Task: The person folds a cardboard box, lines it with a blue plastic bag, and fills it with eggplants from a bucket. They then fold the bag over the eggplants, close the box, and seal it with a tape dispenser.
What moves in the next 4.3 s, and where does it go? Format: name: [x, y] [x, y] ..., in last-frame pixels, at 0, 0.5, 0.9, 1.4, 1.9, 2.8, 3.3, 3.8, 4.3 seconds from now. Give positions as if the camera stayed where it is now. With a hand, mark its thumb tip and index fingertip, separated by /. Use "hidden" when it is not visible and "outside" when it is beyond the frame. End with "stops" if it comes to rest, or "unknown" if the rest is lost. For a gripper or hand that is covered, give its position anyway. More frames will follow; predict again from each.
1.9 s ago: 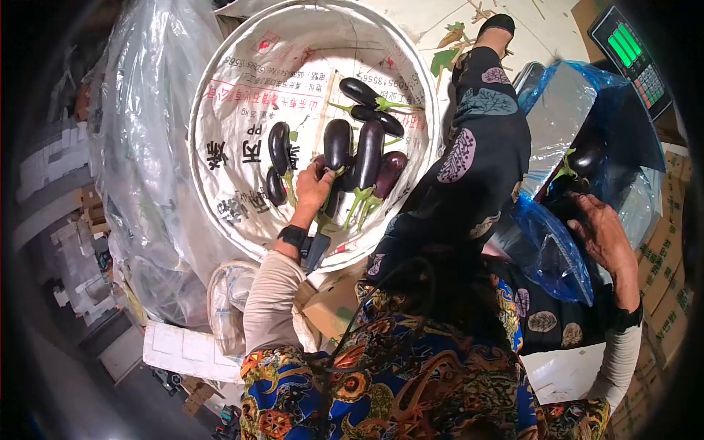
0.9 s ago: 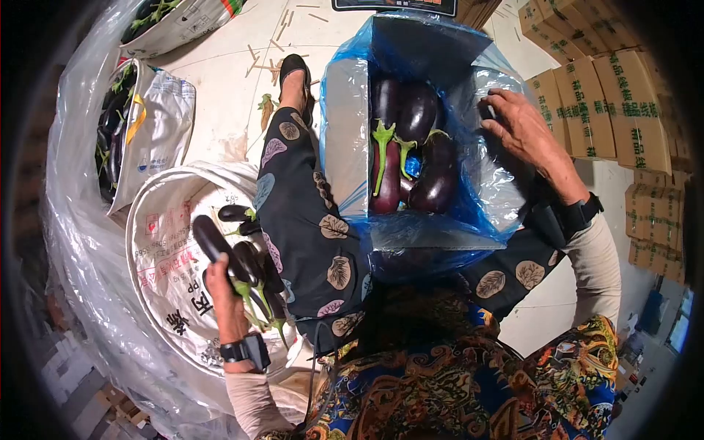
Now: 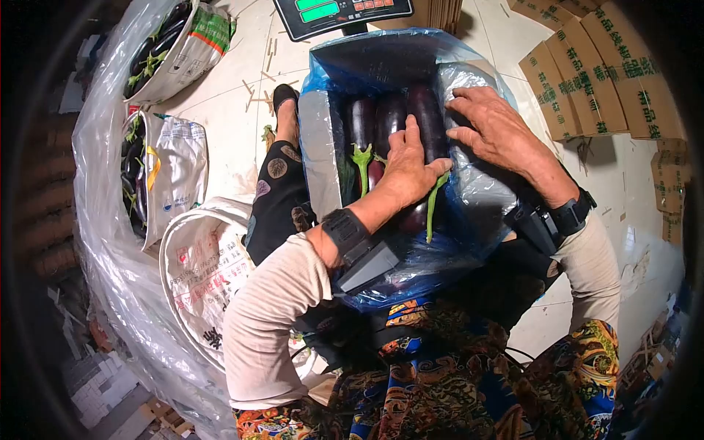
blue plastic bag: [407, 165] [407, 165] [407, 165] [407, 165] [407, 165] [404, 168] [391, 158] [396, 158] [385, 160]
left hand: [451, 169]/[408, 119] [438, 174]/[410, 126] [348, 165]/[345, 145] [305, 170]/[310, 153] [285, 125]/[290, 117] [315, 79]/[315, 79] [290, 75]/[297, 71] [270, 81]/[276, 83] [265, 87]/[267, 82]
right hand: [456, 129]/[455, 101] [450, 135]/[446, 107] [471, 74]/[464, 65] [493, 62]/[487, 57] [478, 51]/[481, 40] [451, 45]/[460, 20] [424, 69]/[427, 65] [433, 57]/[446, 43] [439, 137]/[428, 130]

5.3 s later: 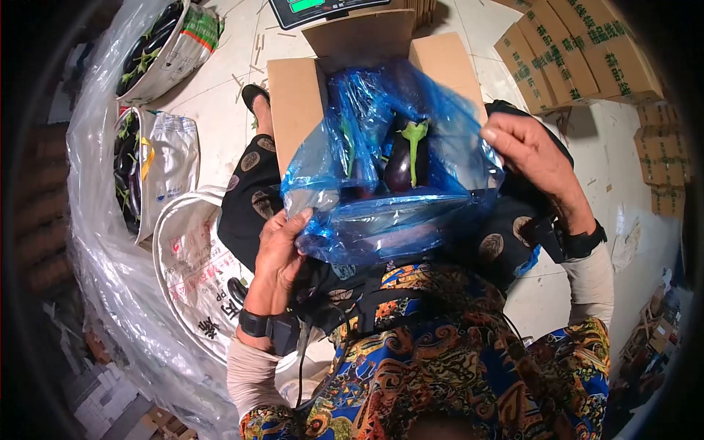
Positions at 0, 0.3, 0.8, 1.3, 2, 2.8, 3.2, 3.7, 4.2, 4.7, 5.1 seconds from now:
blue plastic bag: [391, 170] [389, 174] [379, 165] [409, 121] [406, 109] [377, 113] [376, 112] [375, 119] [372, 121] [373, 123] [360, 114]
left hand: [311, 212]/[315, 206] [312, 225]/[320, 219] [299, 226]/[293, 232] [400, 157]/[381, 88] [394, 102]/[406, 89] [358, 105]/[360, 69] [370, 92]/[375, 91] [364, 121]/[358, 110] [373, 147]/[371, 147] [361, 110]/[371, 88] [332, 43]/[337, 16]
right hand: [484, 138]/[496, 155] [488, 208]/[458, 166] [469, 171]/[476, 171] [418, 85]/[413, 75] [441, 113]/[429, 98] [360, 92]/[361, 98] [398, 87]/[391, 73] [388, 125]/[380, 124] [389, 163]/[387, 161] [385, 169]/[390, 166] [384, 144]/[379, 142]

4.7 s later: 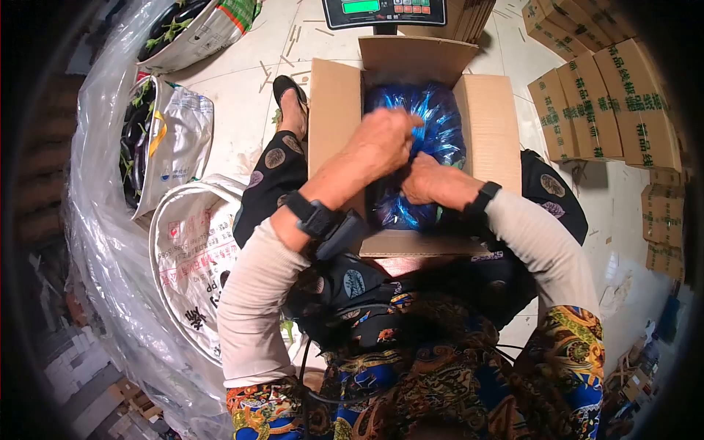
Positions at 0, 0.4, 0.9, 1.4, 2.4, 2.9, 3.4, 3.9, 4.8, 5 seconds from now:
blue plastic bag: [414, 156] [414, 154] [417, 161] [426, 165] [426, 165] [426, 165] hidden hidden hidden hidden
brown cardboard box: [415, 152] [415, 149] [415, 156] [414, 154] [413, 155] [397, 153] [416, 152] [413, 151] [414, 134] [414, 134]
left hand: [403, 138]/[417, 118] [389, 61]/[400, 34] [405, 125]/[407, 105] [421, 157]/[405, 103] [399, 183]/[403, 103] [333, 95]/[316, 80] [427, 145]/[409, 97] [425, 129]/[410, 96] [417, 92]/[415, 75] [420, 88]/[417, 70]
right hand: [409, 198]/[413, 195] [418, 178]/[413, 174] [408, 187]/[409, 184] [441, 247]/[435, 227] [496, 156]/[491, 136] [429, 177]/[438, 141] [431, 176]/[444, 137] [441, 185]/[465, 146] [570, 219]/[565, 214] [547, 238]/[542, 239]

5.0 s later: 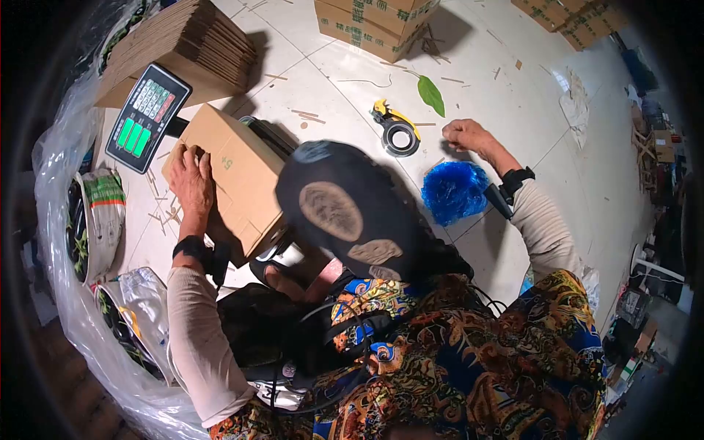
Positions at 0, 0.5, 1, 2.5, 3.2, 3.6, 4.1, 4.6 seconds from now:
yellow tape dispenser: [397, 129] [408, 132] [403, 123] [137, 236] [152, 248] [158, 238] [157, 238] [153, 227]
left hand: [206, 156]/[195, 146] [198, 168]/[176, 145] [183, 159]/[161, 153] [132, 244]/[145, 245] [176, 262]/[185, 264] [193, 247]/[201, 249] [220, 220]/[223, 222] [154, 166]/[143, 152]
right hand: [442, 133]/[442, 137] [418, 150]/[429, 133] [426, 139]/[434, 126] [163, 245]/[144, 207] [179, 246]/[155, 210] [185, 231]/[161, 201] [183, 229]/[161, 200] [188, 209]/[164, 190]

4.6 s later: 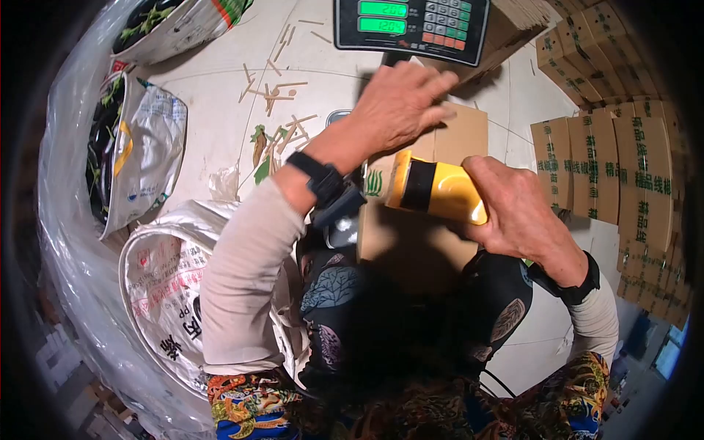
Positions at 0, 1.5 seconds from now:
yellow tape dispenser: [436, 189] [512, 195]
left hand: [443, 110]/[445, 81] [448, 111]/[445, 101]
right hand: [468, 215]/[472, 175] [513, 211]/[521, 187]

